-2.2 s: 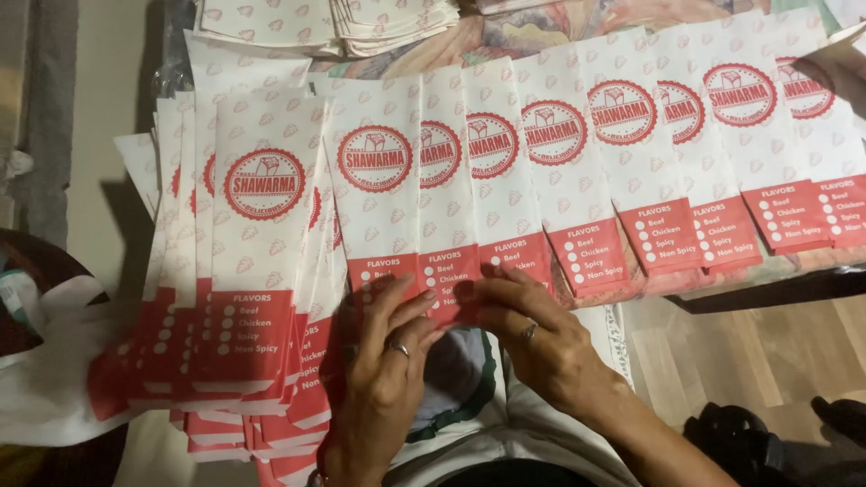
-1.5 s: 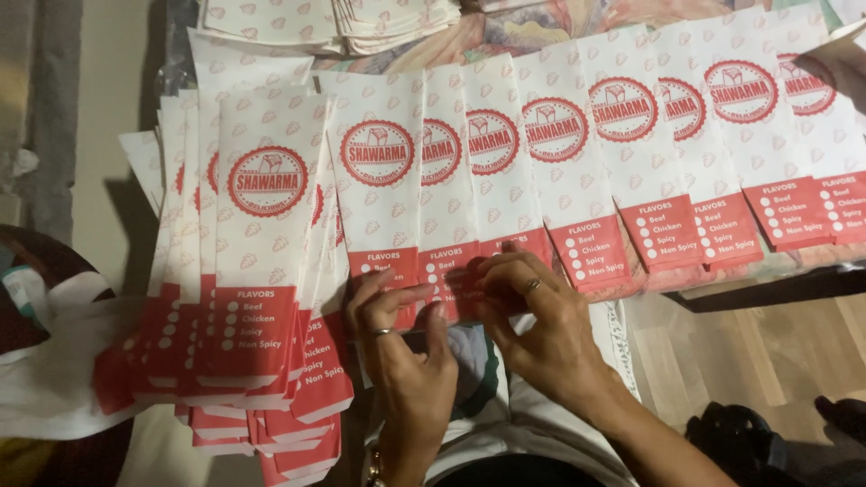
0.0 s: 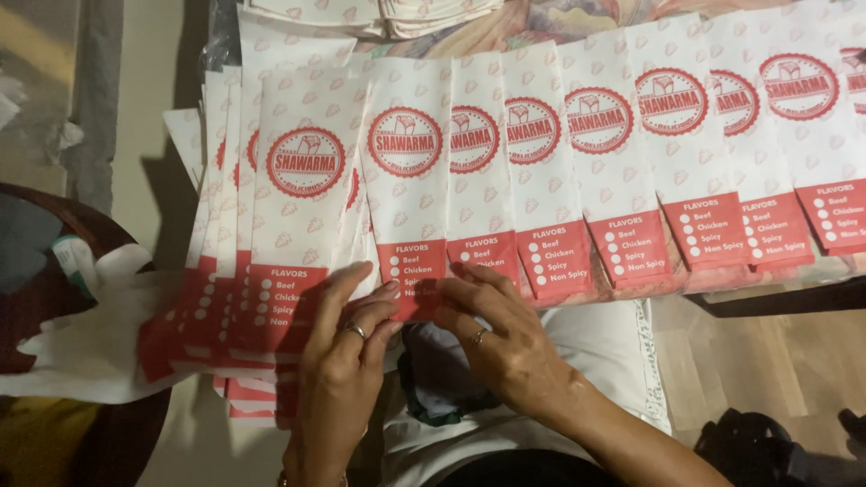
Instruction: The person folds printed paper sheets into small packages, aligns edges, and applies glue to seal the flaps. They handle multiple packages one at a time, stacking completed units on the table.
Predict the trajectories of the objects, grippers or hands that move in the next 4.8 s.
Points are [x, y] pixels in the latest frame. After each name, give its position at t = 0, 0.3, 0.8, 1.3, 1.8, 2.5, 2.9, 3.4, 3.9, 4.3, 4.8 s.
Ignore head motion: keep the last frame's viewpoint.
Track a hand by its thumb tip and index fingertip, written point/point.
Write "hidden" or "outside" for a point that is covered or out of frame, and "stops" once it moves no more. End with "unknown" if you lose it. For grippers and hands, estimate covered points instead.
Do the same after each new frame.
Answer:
bunch of red and white shawarma paper bags: [616, 160] [616, 160] [616, 160] [616, 160] [616, 160] [616, 160] [616, 160] [616, 160] [616, 160] [617, 155] [592, 155]
left hand: [385, 317]/[396, 309] [386, 308]/[390, 304] [378, 290]/[378, 287] [389, 295]/[369, 294] [428, 308]/[423, 270] [432, 314]/[440, 261] [432, 317]/[450, 267] [423, 322]/[435, 272] [430, 276]/[412, 238] [523, 244]/[462, 184] [550, 181]/[471, 142]
right hand: [444, 317]/[434, 310] [438, 312]/[427, 298] [435, 292]/[442, 291] [408, 302]/[427, 289] [423, 319]/[427, 291] [429, 309]/[440, 304] [471, 304]/[461, 302] [448, 312]/[425, 311] [574, 257]/[567, 227] [852, 191]/outside [756, 182]/[801, 164]

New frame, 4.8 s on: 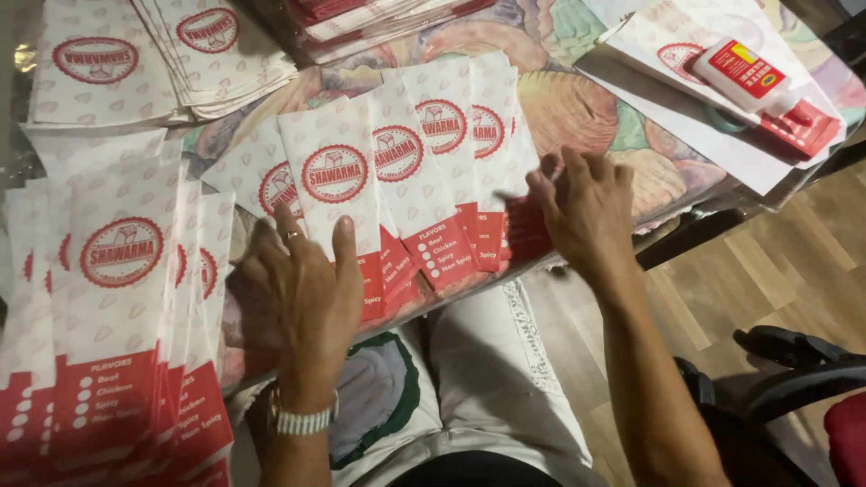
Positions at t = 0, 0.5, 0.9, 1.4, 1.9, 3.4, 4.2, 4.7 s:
bunch of red and white shawarma paper bags: [406, 187] [421, 166] [372, 147] [362, 185] [368, 186] [424, 223] [406, 231] [404, 238]
left hand: [345, 222]/[276, 204] [424, 164]/[373, 163] [359, 175]/[373, 172] [322, 202]/[327, 192] [348, 199]/[340, 189] [360, 257]/[285, 195] [358, 256]/[279, 205] [348, 257]/[294, 200]
right hand: [527, 181]/[560, 158] [435, 204]/[466, 146] [426, 200]/[411, 141] [501, 206]/[495, 172] [491, 223]/[535, 138] [596, 190]/[594, 189] [620, 211]/[590, 153] [534, 256]/[558, 173]

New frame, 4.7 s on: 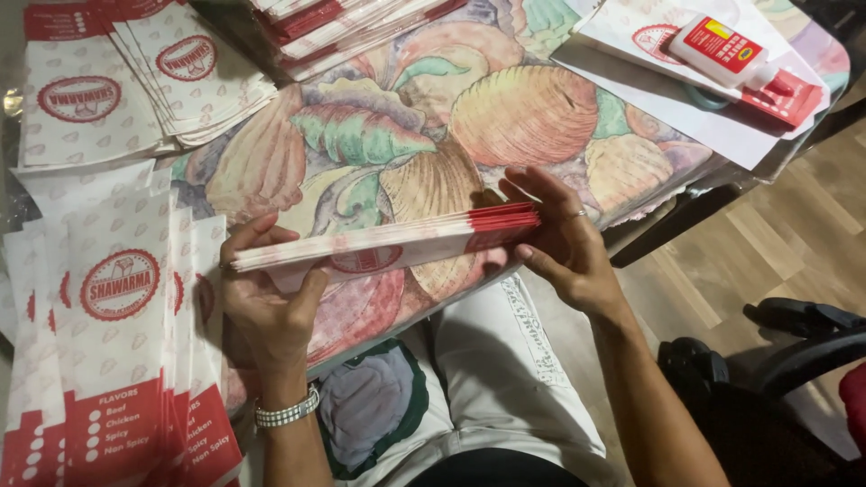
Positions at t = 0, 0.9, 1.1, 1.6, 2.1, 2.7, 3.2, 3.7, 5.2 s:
bunch of red and white shawarma paper bags: [390, 243] [391, 241] [391, 242] [395, 243] [393, 241] [391, 241] [388, 239] [387, 240] outside
left hand: [332, 268]/[271, 217] [336, 266]/[279, 216] [335, 266]/[276, 217] [337, 265]/[279, 215] [334, 265]/[275, 216] [340, 263]/[280, 215] [336, 266]/[274, 213] [334, 268]/[274, 213] outside
right hand: [516, 251]/[531, 167] [539, 211]/[535, 206] [541, 211]/[544, 205] [537, 215]/[542, 193] [547, 221]/[554, 191] [539, 225]/[543, 210] [531, 229]/[530, 171] [527, 239]/[533, 172] outside

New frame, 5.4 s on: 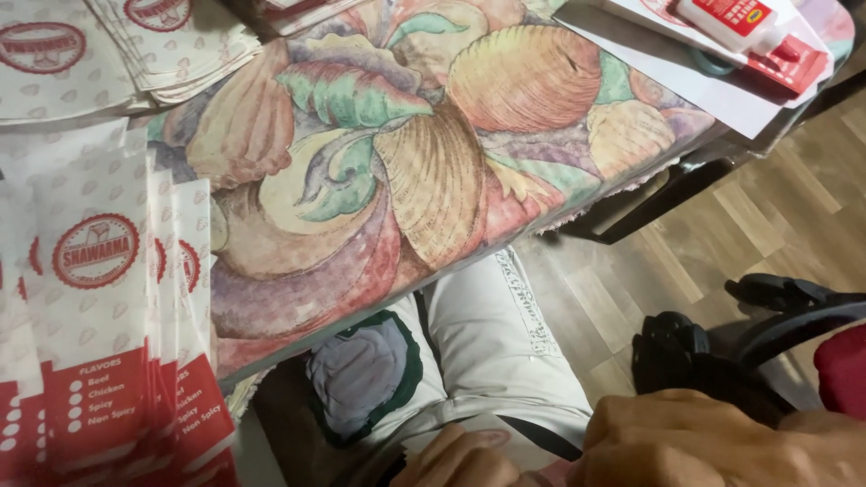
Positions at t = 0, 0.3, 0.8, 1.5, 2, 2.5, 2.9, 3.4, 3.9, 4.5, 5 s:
bunch of red and white shawarma paper bags: [511, 455] [530, 454] [537, 440] [503, 405] [399, 206] [413, 212] [416, 211] [409, 211] [388, 213] [516, 113] outside
white glue bottle with red label: [733, 18] [733, 18] [733, 18] [733, 18] [733, 18] [732, 0] [735, 2] [586, 77] stops
left hand: [531, 440]/[525, 475] [644, 316]/[649, 317] [524, 456]/[527, 408] outside/[485, 333] [306, 234]/[270, 190] [344, 227]/[311, 194] [338, 226]/[306, 191] [322, 212]/[303, 213] [319, 219]/[295, 192] [333, 225]/[288, 178] [333, 205]/[302, 167]
right hand: outside [586, 447]/[603, 473] [544, 481]/[533, 446] [618, 377]/[535, 384] [550, 168]/[545, 145] [713, 35]/outside [739, 24]/outside [594, 77]/[593, 47] [520, 175]/[531, 102] [652, 98]/[643, 86] [810, 32]/[816, 16]

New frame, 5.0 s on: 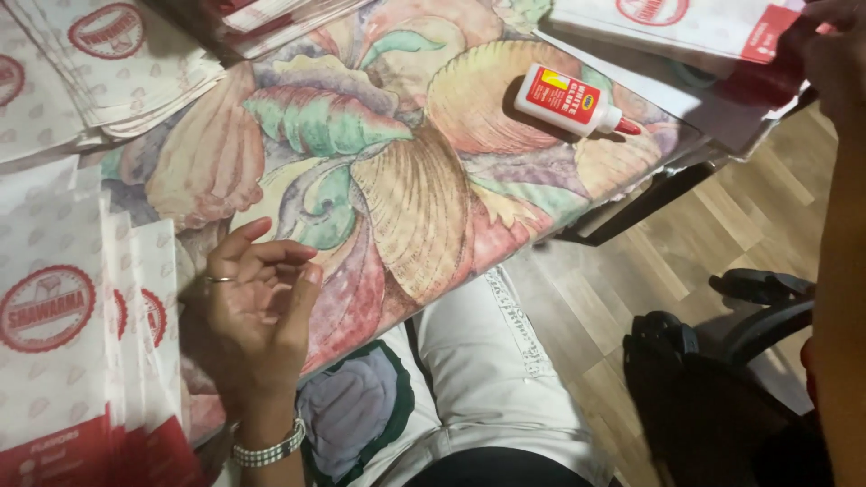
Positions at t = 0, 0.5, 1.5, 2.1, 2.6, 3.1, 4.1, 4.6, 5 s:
bunch of red and white shawarma paper bags: [677, 24] [579, 23] stops
red and white shawarma paper bag: hidden hidden [368, 187] [353, 182] [351, 186] [351, 180] [477, 118] stops
red and white shawarma paper bag: hidden hidden [236, 234] [237, 232] [237, 232] [237, 232] [336, 179] [338, 193] [336, 201]
red and white shawarma paper bag: hidden hidden hidden hidden hidden hidden [264, 225] [248, 243] [248, 243]
left hand: [308, 260]/[272, 223] [97, 411]/[65, 373] [286, 314]/[231, 267] [410, 310]/[401, 295] [400, 296]/[398, 294] [396, 298]/[398, 284] [339, 306]/[335, 272] [414, 309]/[410, 293] [412, 306]/[403, 303]

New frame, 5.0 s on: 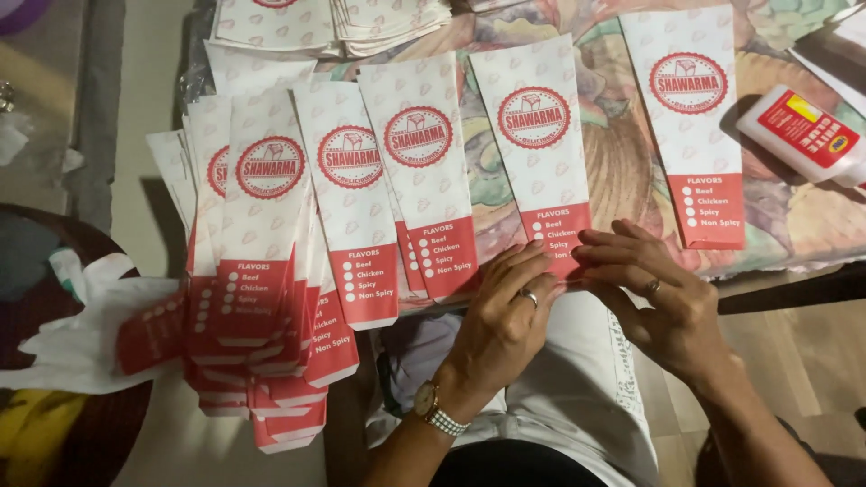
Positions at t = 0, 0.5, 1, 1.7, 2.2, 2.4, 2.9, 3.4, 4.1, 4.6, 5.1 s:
red and white shawarma paper bag: [541, 160] [542, 157] [539, 157] [623, 143] stops
red and white shawarma paper bag: [426, 176] [426, 176] [426, 176] [426, 176] [426, 176] [426, 176] [489, 161] [513, 154] [515, 155] [515, 158] [569, 154]
left hand: [562, 284]/[556, 278] [528, 279]/[564, 254] [550, 276]/[566, 227] [645, 255]/[677, 226] [620, 282]/[635, 254] [609, 273]/[616, 251] [498, 262]/[519, 201] [521, 284]/[517, 266] [524, 266]/[517, 261] [522, 277]/[540, 233] [604, 262]/[621, 230]
right hand: [583, 288]/[584, 278] [579, 276]/[585, 266] [710, 239]/[705, 213] [723, 249]/[725, 230] [649, 242]/[643, 231] [647, 240]/[649, 229] [536, 280]/[529, 249] [533, 290]/[534, 263] [536, 272]/[548, 265] [682, 235]/[675, 203] [672, 250]/[672, 207]

